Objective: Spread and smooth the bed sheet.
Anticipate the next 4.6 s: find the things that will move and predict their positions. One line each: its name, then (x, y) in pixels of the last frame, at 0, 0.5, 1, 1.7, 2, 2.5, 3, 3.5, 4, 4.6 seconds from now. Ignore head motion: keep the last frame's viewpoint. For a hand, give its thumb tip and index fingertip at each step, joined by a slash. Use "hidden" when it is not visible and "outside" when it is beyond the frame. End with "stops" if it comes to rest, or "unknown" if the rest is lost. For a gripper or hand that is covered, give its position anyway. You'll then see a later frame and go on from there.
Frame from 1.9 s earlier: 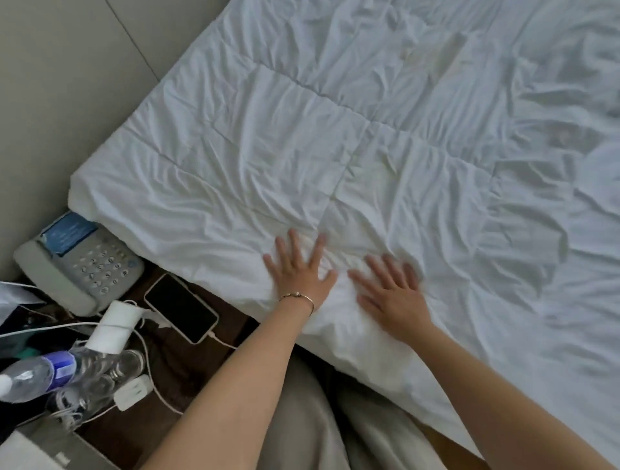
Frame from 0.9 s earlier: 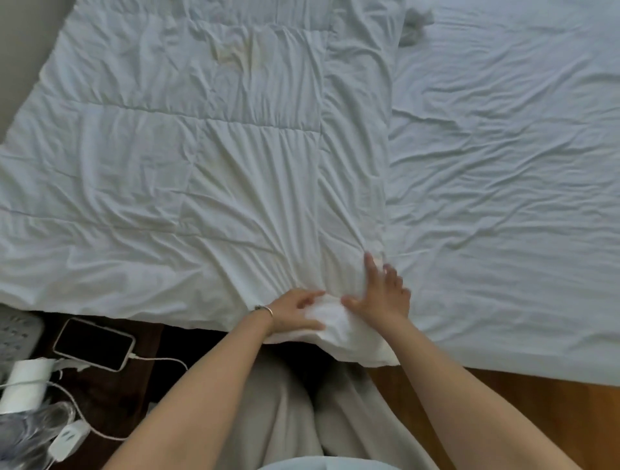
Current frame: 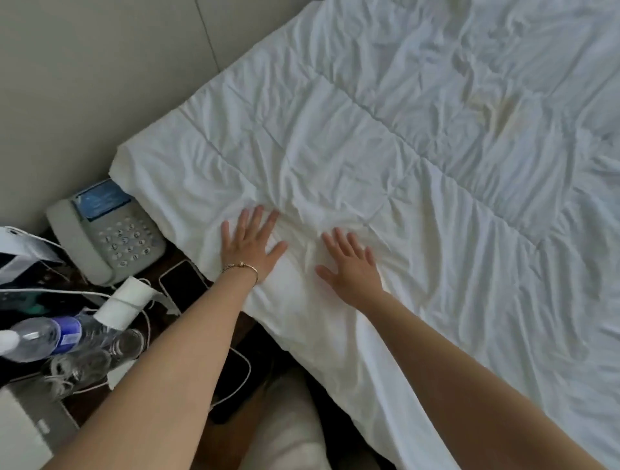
white quilted duvet: (407, 194) (327, 137) (378, 127) (576, 238) (572, 231) (459, 145) (375, 136) (414, 171) (463, 240) (532, 255)
left hand: (286, 240)/(274, 210) (197, 154)/(142, 128) (229, 162)/(221, 145) (511, 370)/(482, 279) (470, 395)/(481, 294) (214, 160)/(201, 112) (238, 184)/(231, 160) (419, 299)/(399, 260) outside/(511, 383) (535, 464)/(542, 416)
right hand: (318, 264)/(327, 230) (230, 190)/(222, 155) (244, 147)/(254, 133) (525, 313)/(533, 272) (480, 305)/(534, 263) (242, 141)/(268, 103) (257, 208)/(248, 178) (446, 297)/(446, 267) (512, 432)/(538, 424) (585, 451)/(611, 428)

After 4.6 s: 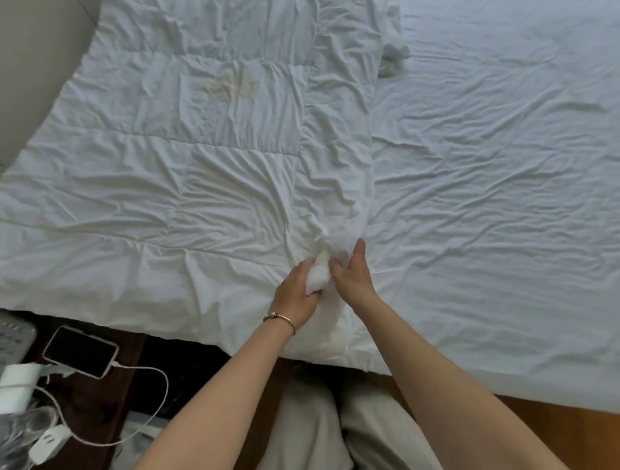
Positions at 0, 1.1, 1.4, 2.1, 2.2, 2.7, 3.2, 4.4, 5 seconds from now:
white quilted duvet: (213, 165) (532, 213) (536, 220) outside outside outside outside outside (615, 211)
left hand: (318, 287)/(313, 257) outside (604, 274)/(573, 254) outside outside outside outside outside outside
right hand: (331, 258)/(351, 236) outside outside outside outside outside outside outside (591, 157)/(576, 161)

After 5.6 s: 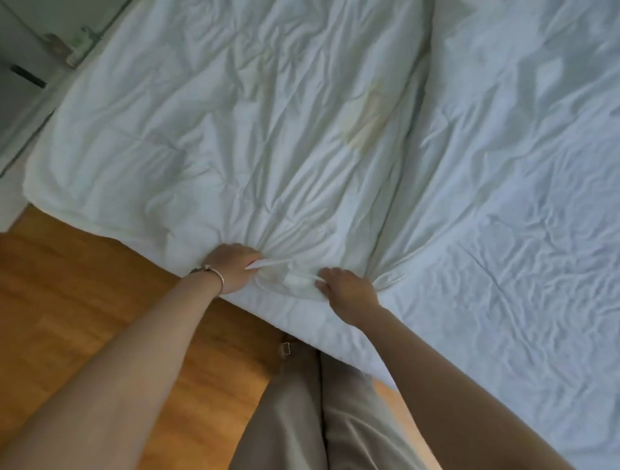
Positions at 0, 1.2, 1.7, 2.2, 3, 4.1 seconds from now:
white quilted duvet: (300, 126) (395, 126) (414, 123) (429, 106) (467, 156) (528, 157)
left hand: (258, 267)/(256, 274) (438, 309)/(405, 263) (520, 256)/(498, 197) (484, 214)/(492, 212) (538, 353)/(508, 319) (580, 248)/(597, 246)
right hand: (314, 284)/(319, 280) (471, 315)/(464, 256) (521, 219)/(513, 168) (544, 165)/(524, 159) (584, 360)/(557, 330) outside

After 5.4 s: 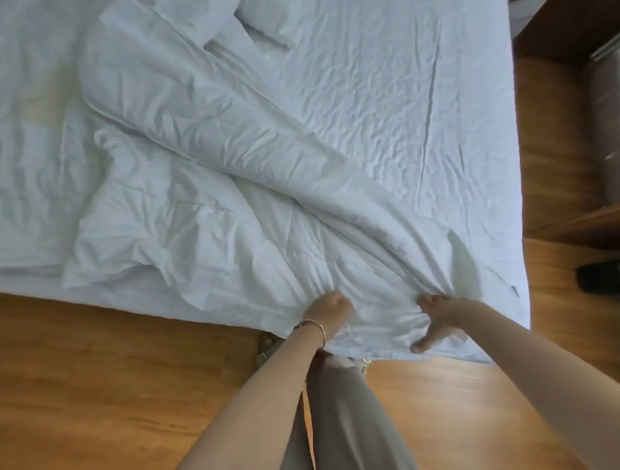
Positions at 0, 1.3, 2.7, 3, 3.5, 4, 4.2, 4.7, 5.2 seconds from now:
white quilted duvet: (203, 174) (249, 197) (59, 121) outside outside outside outside outside outside
left hand: (345, 307)/(347, 314) (337, 286)/(331, 251) outside outside outside outside outside outside outside
right hand: (413, 349)/(425, 310) (362, 293)/(365, 254) (15, 260)/(18, 238) outside outside outside outside outside (9, 302)/(14, 292)

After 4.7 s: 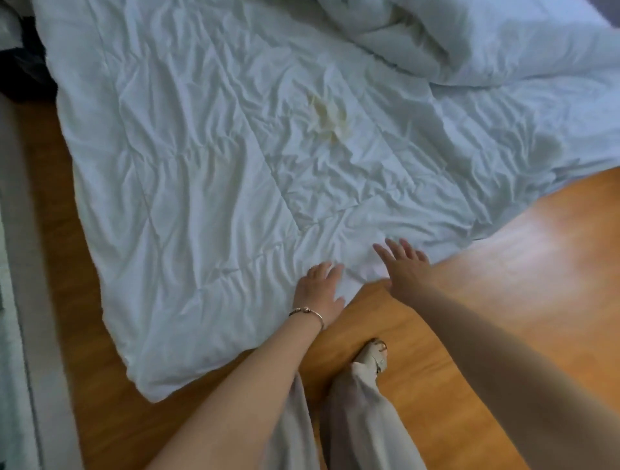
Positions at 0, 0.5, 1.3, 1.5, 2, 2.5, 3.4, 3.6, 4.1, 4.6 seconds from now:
white quilted duvet: (300, 136) (372, 146) (493, 77) (530, 60) (616, 70) outside outside outside outside outside
left hand: (344, 293)/(339, 260) (377, 259)/(376, 260) (533, 179)/(534, 161) (560, 155)/(549, 163) outside outside outside outside outside outside
right hand: (390, 279)/(378, 240) (437, 251)/(421, 250) (552, 176)/(539, 176) (565, 154)/(551, 146) outside outside outside outside outside outside

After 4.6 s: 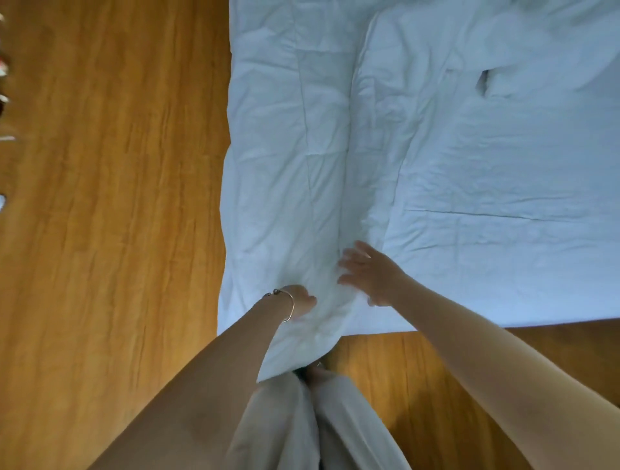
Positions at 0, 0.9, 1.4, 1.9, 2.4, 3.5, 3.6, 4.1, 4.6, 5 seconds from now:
white quilted duvet: (329, 145) (353, 123) (392, 130) (395, 134) (395, 131) (462, 118) (466, 108) (466, 108) (472, 97) (466, 103)
left hand: (313, 305)/(304, 317) (450, 232)/(438, 215) (452, 256)/(441, 275) (615, 165)/(605, 139) (543, 182)/(530, 176) outside/(611, 188) outside outside (596, 132)/(588, 118) (574, 165)/(568, 151)
right hand: (363, 302)/(336, 275) (458, 181)/(419, 166) (518, 260)/(507, 239) (593, 146)/(578, 129) (596, 161)/(576, 137) outside outside outside outside outside

